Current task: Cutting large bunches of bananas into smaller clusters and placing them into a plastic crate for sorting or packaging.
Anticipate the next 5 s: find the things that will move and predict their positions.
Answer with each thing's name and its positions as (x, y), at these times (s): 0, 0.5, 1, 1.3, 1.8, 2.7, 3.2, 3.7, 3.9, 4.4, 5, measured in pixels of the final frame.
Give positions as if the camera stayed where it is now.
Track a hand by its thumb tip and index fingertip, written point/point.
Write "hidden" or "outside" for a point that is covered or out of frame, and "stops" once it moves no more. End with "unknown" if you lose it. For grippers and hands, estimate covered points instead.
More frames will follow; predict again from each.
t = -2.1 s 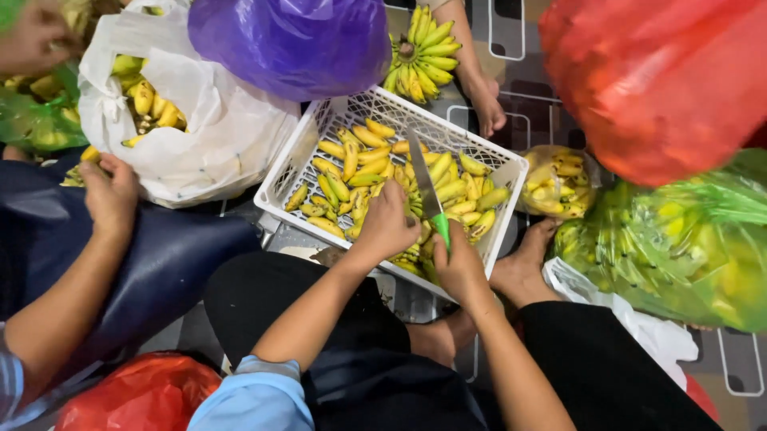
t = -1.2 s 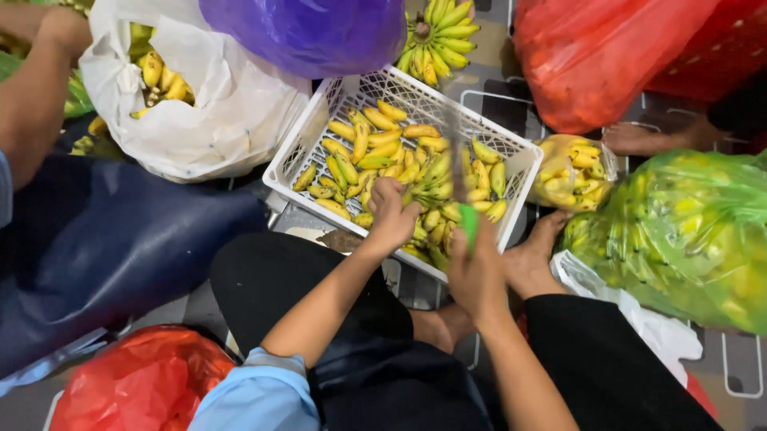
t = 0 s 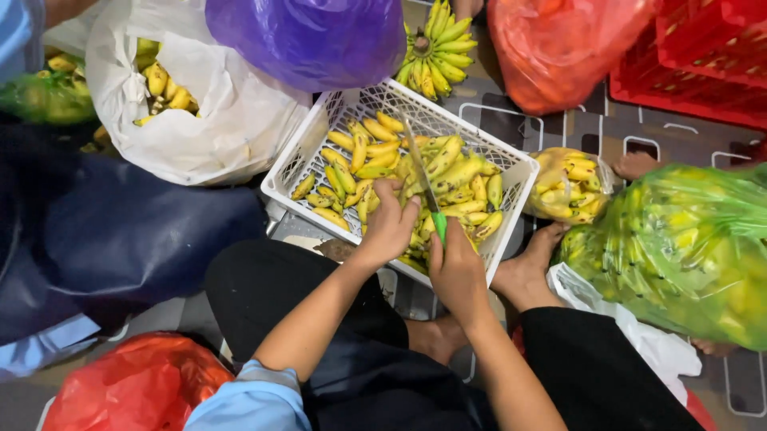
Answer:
green-handled knife: (428, 189) (417, 198) (495, 204) (436, 184) (414, 188) (412, 196) (412, 202) (481, 120) (480, 102) (425, 147) (423, 164)
banana bunch with thick stalk: (431, 189) (424, 197) (422, 190) (411, 207) (400, 203) (392, 206) (393, 208) (364, 190) (361, 179) (351, 177) (361, 171)
left hand: (414, 199)/(400, 188) (406, 204)/(392, 194) (403, 199)/(395, 189) (401, 205)/(396, 197) (401, 205)/(392, 196) (388, 193)/(391, 201) (388, 194)/(393, 203) (363, 174)/(352, 183) (374, 182)/(362, 187) (367, 168)/(345, 175) (369, 161)/(349, 165)
right hand: (431, 237)/(446, 216) (426, 237)/(436, 223) (459, 246)/(465, 245) (443, 228)/(445, 224) (424, 235)/(433, 227) (423, 242)/(435, 222) (425, 242)/(438, 229) (474, 183)/(479, 172) (473, 169)/(476, 156) (430, 200)/(441, 187) (427, 203)/(442, 187)

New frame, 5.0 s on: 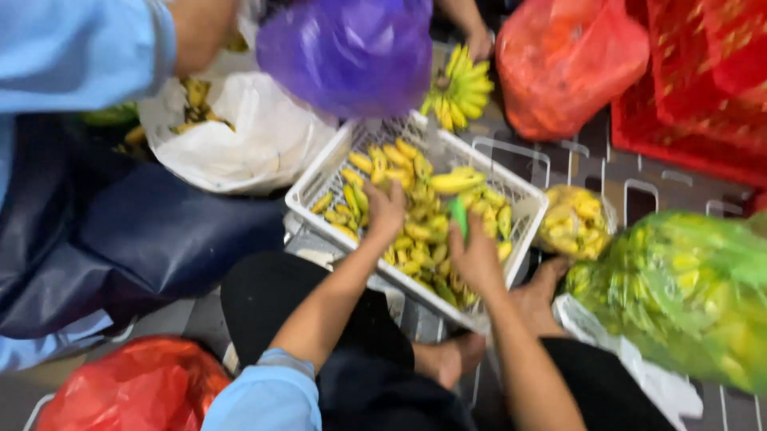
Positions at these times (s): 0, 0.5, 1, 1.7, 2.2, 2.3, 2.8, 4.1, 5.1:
green-handled knife: (449, 186) (499, 89) (473, 88) hidden hidden hidden hidden hidden hidden
banana bunch with thick stalk: (389, 188) (384, 192) (374, 176) (407, 206) (436, 223) (443, 220) (400, 202) outside outside
left hand: (400, 179)/(378, 181) (379, 168)/(377, 172) (369, 168)/(373, 163) (417, 219)/(410, 202) (450, 242)/(441, 209) (457, 227)/(443, 200) (421, 198)/(404, 193) outside outside/(582, 405)
right hand: (451, 221)/(465, 209) (490, 120)/(506, 105) (462, 122)/(473, 109) (417, 232)/(426, 229) (448, 248)/(455, 241) (458, 240)/(465, 234) (432, 223)/(434, 211) unknown

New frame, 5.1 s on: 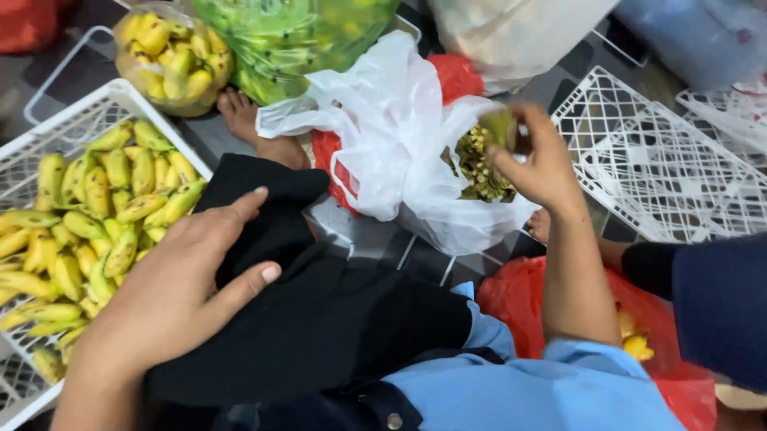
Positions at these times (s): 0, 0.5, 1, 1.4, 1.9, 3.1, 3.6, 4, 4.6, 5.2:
banana bunch with thick stalk: (499, 129) (478, 141) hidden hidden hidden hidden hidden hidden hidden hidden
white plastic bag of stalk scraps: (470, 186) (470, 186) (495, 185) (512, 207) (471, 170) (300, 65) stops
left hand: (276, 270)/(267, 204) (273, 278)/(253, 214) (249, 288)/(226, 223) (303, 323)/(304, 239) (291, 296)/(292, 246) (32, 288)/outside (24, 316)/(11, 304) (43, 196)/(34, 183) (36, 183)/(5, 172) (14, 261)/outside
right hand: (490, 147)/(497, 121) (479, 138)/(487, 119) (425, 202)/(431, 177) (456, 251)/(461, 237) (455, 202)/(456, 183) (137, 263)/(112, 276) (98, 198)/(83, 164) (147, 217)/(104, 196) (55, 197)/(35, 157) (109, 203)/(85, 194)

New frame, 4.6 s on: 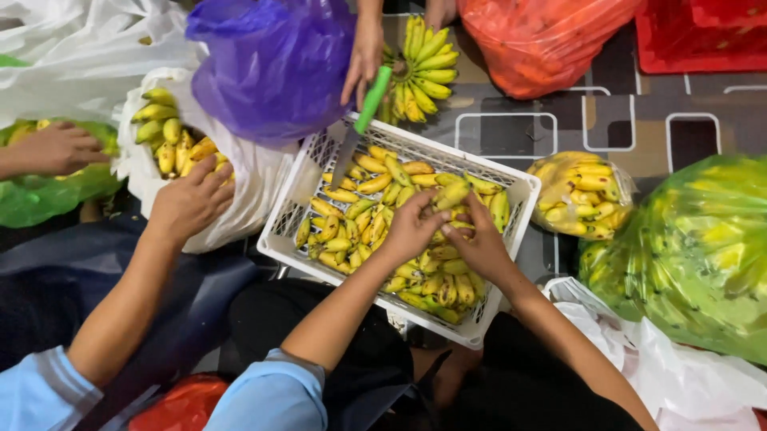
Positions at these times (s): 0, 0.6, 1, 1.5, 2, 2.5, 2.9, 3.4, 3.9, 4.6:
green-handled knife: (361, 123) (361, 123) (361, 123) (452, 260) (534, 236) (448, 238) (386, 272) (356, 307) (436, 272) (407, 269)
green-yellow banana bunch: (415, 72) (415, 72) (415, 72) (389, 157) (397, 160) (399, 173) (414, 205) (419, 194) (445, 190) (437, 207)
left hand: (445, 211)/(441, 187) (367, 188)/(358, 162) (372, 223)/(381, 199) (378, 184)/(382, 169) (372, 170)/(381, 134) (385, 199)/(377, 177) (394, 255)/(371, 213) (395, 248)/(360, 213) (413, 245)/(387, 205) (418, 250)/(389, 215)
right hand: (443, 230)/(461, 196) (455, 260)/(451, 239) (442, 260)/(447, 226) (487, 287)/(494, 269) (534, 278)/(537, 267) (473, 261)/(477, 247) (452, 263)/(458, 232) (450, 283)/(459, 248) (477, 268)/(496, 240) (472, 266)/(480, 241)

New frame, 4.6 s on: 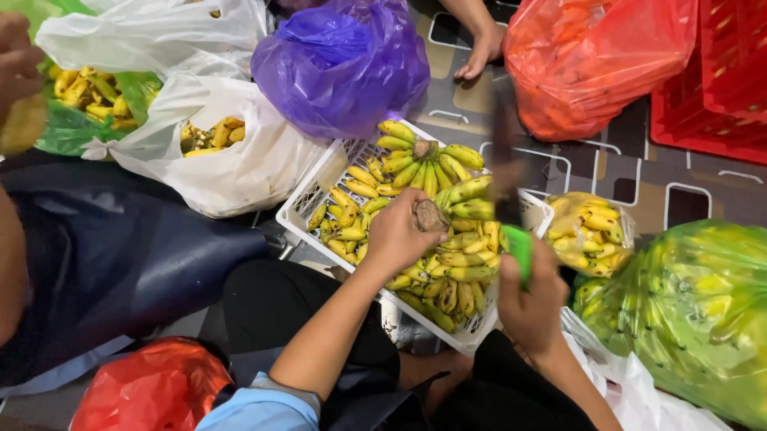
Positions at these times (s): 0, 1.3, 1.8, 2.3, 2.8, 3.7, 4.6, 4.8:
green-handled knife: (509, 198) (472, 205) (457, 216) (474, 229) (471, 213) (454, 213) (502, 212) (486, 225)
green-yellow banana bunch: (455, 218) (449, 224) (448, 236) (467, 240) (472, 238) (466, 223) (454, 227) (431, 223)
left hand: (447, 241)/(426, 204) (441, 247)/(425, 212) (438, 260)/(426, 225) (453, 258)/(444, 224) (455, 255)/(450, 220) (443, 242)/(437, 203) (430, 232)/(424, 194) (411, 228)/(405, 192)
right hand: (502, 260)/(511, 240) (479, 254)/(479, 245) (471, 261)/(475, 264) (481, 273)/(492, 270) (484, 273)/(493, 264) (467, 262)/(482, 258) (515, 250)/(494, 260) (501, 248)/(484, 262)

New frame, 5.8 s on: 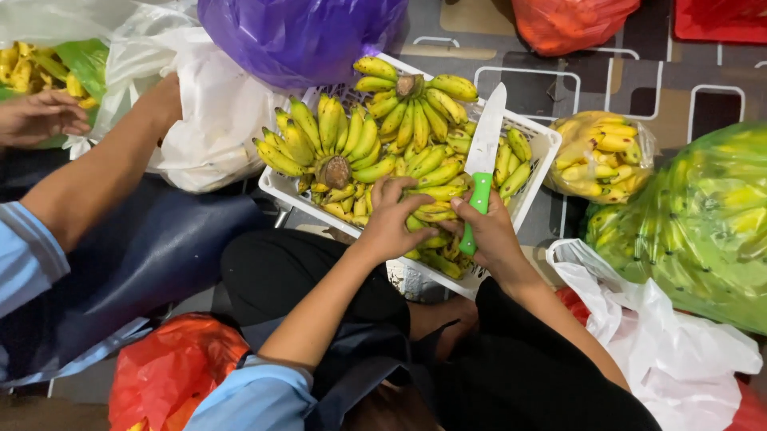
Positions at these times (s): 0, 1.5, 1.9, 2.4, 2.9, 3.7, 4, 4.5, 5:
green-handled knife: (483, 165) (503, 233) (484, 170) (478, 163) (478, 157) (475, 167) (450, 163) (476, 144) (469, 160)
green-yellow banana bunch: (429, 194) (418, 199) (418, 199) (418, 199) (418, 199) (420, 207) (414, 204) (424, 202) (422, 205)
red plastic bag of bananas: (174, 374) (174, 374) (174, 374) outside outside (169, 379) stops
single small yellow banana: hidden (99, 402) outside hidden hidden hidden hidden hidden hidden
left hand: (436, 228)/(430, 202) (105, 394)/(116, 397) (154, 411)/(151, 411) (125, 425)/(71, 409) (132, 424)/(94, 398) (405, 207)/(393, 186) (407, 207)/(393, 181) (429, 222)/(431, 197) (407, 191)/(394, 182)
right hand: (451, 198)/(467, 198) (505, 236)/(487, 205) (463, 204)/(479, 201) (460, 215)/(475, 211) (462, 219)/(479, 217) (459, 225)/(474, 218) (429, 218)/(456, 210) (461, 194)/(457, 197) (451, 215)/(464, 213)

